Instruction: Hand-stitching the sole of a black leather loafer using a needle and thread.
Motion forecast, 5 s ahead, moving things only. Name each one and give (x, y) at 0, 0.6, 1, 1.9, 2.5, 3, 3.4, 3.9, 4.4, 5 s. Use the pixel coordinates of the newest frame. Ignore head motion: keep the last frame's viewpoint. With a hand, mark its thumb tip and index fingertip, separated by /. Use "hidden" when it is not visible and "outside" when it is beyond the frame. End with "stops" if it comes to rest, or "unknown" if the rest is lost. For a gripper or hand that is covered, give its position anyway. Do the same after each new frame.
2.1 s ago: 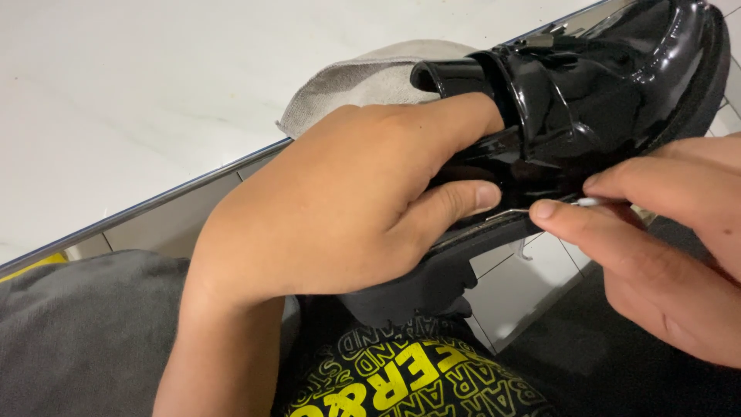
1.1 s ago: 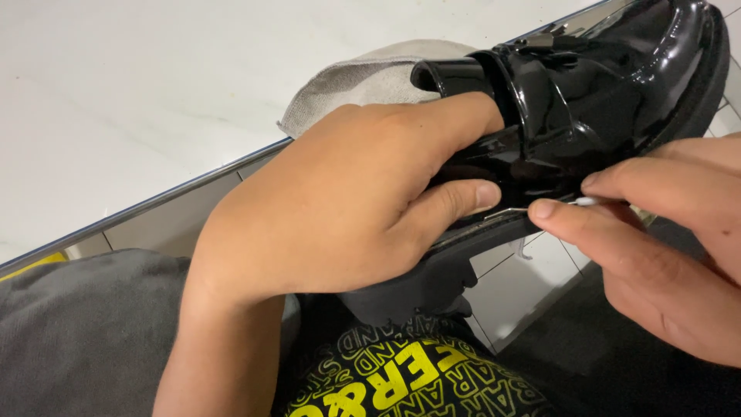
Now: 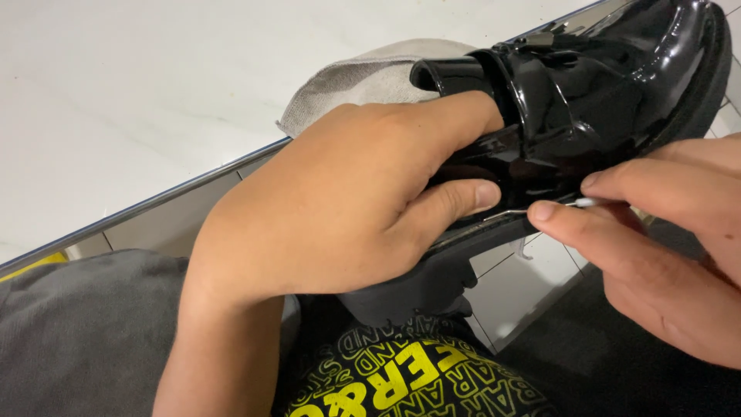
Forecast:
right hand: (625, 199)/(536, 198) (623, 199)/(532, 199) (620, 189)/(531, 198) (617, 197)/(529, 195) (628, 193)/(532, 199) (619, 197)/(529, 199) (596, 212)/(536, 194) (626, 196)/(534, 198) stops

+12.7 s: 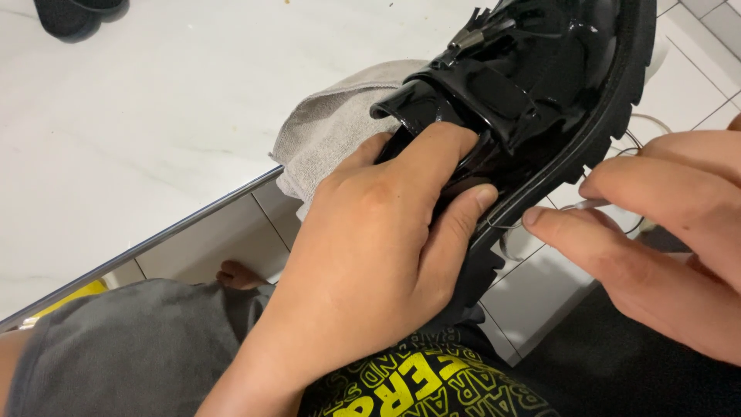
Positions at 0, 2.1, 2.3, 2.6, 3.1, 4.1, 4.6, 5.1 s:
black patent leather loafer: (521, 139) (520, 143) (522, 143) (520, 144) (524, 147) (373, 237) (380, 258) (397, 254)
thin metal hooked pick tool: hidden hidden hidden hidden (613, 194) (620, 218) (625, 234) (609, 228)
left hand: (478, 192)/(471, 163) (480, 194)/(473, 161) (479, 194)/(474, 161) (478, 197)/(472, 162) (479, 199)/(477, 157) (397, 330)/(371, 280) (349, 366)/(303, 348) (388, 323)/(324, 225)

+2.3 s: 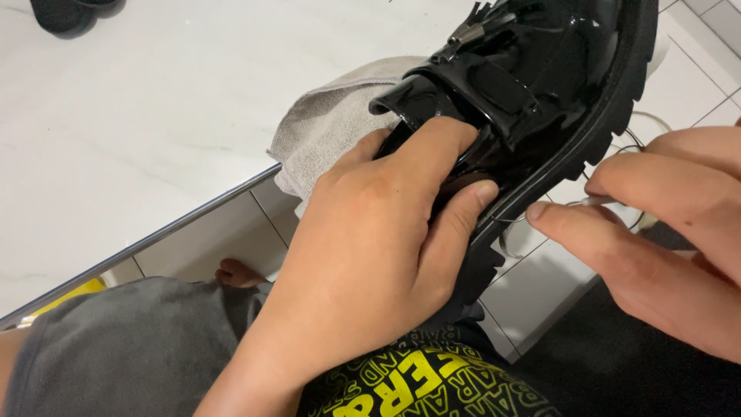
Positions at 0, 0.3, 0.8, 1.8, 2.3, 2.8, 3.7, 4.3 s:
black patent leather loafer: (521, 137) (519, 139) (523, 141) (371, 233) (378, 254) (395, 251) (322, 259) (319, 255)
thin metal hooked pick tool: hidden hidden (612, 190) (619, 213) (625, 230) (608, 224) hidden hidden
light grey towel: (336, 125) (336, 125) (336, 125) (336, 125) (336, 125) (336, 125) (460, 121) (278, 154)
left hand: (478, 189)/(472, 155) (477, 192)/(471, 157) (478, 194)/(476, 152) (394, 326)/(368, 276) (346, 362)/(299, 344) (386, 320)/(322, 221) (293, 326)/(309, 250) (310, 279)/(313, 274)

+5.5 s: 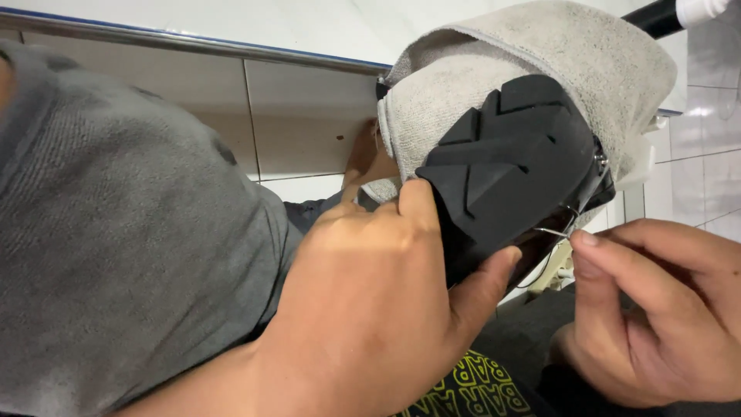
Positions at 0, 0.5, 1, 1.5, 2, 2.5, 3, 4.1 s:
black patent leather loafer: (486, 220) (482, 222) (481, 221) (481, 220) (485, 218) (470, 246) (467, 254) (464, 252)
thin metal hooked pick tool: (585, 240) (577, 235) (577, 235) (574, 241) (571, 246) (581, 253) (605, 265) (570, 275)
left hand: (509, 254)/(417, 242) (506, 256)/(417, 243) (505, 258)/(416, 243) (507, 255)/(416, 240) (478, 234)/(431, 246) (446, 238)/(431, 204) (444, 240)/(433, 206) (447, 241)/(435, 216)
right hand: (590, 233)/(586, 235) (573, 226)/(576, 226) (565, 231)/(563, 231) (565, 230)/(562, 237) (563, 228)/(556, 244) (564, 244)/(553, 253) (596, 229)/(561, 252) (575, 281)/(519, 271)

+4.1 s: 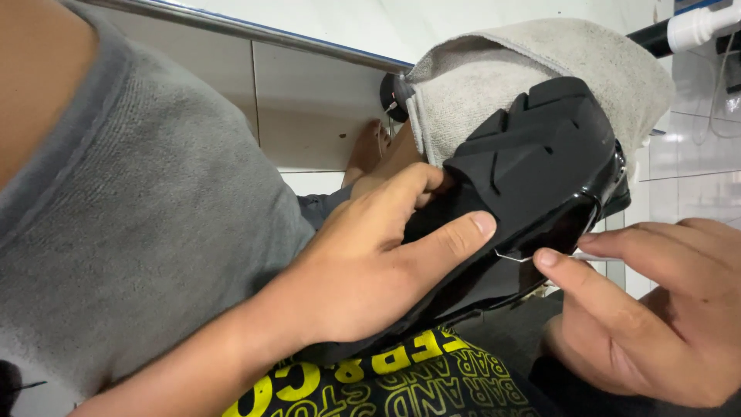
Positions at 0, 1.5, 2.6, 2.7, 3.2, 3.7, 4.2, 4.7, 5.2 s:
black patent leather loafer: (496, 232) (357, 122) (626, 165) (653, 169) outside outside outside outside outside
thin metal hooked pick tool: (591, 257) hidden (587, 325) (529, 336) (525, 337) outside outside outside outside
light grey towel: (538, 70) (538, 70) (514, 339) (491, 343) (601, 345) outside hidden hidden hidden
left hand: (487, 216)/(463, 201) (329, 177)/(347, 94) unknown
right hand: (595, 264)/(543, 253) (641, 132)/(644, 120) (563, 322)/(559, 319) (535, 331)/(524, 331) (552, 367)/(539, 354) outside outside outside (674, 406)/outside

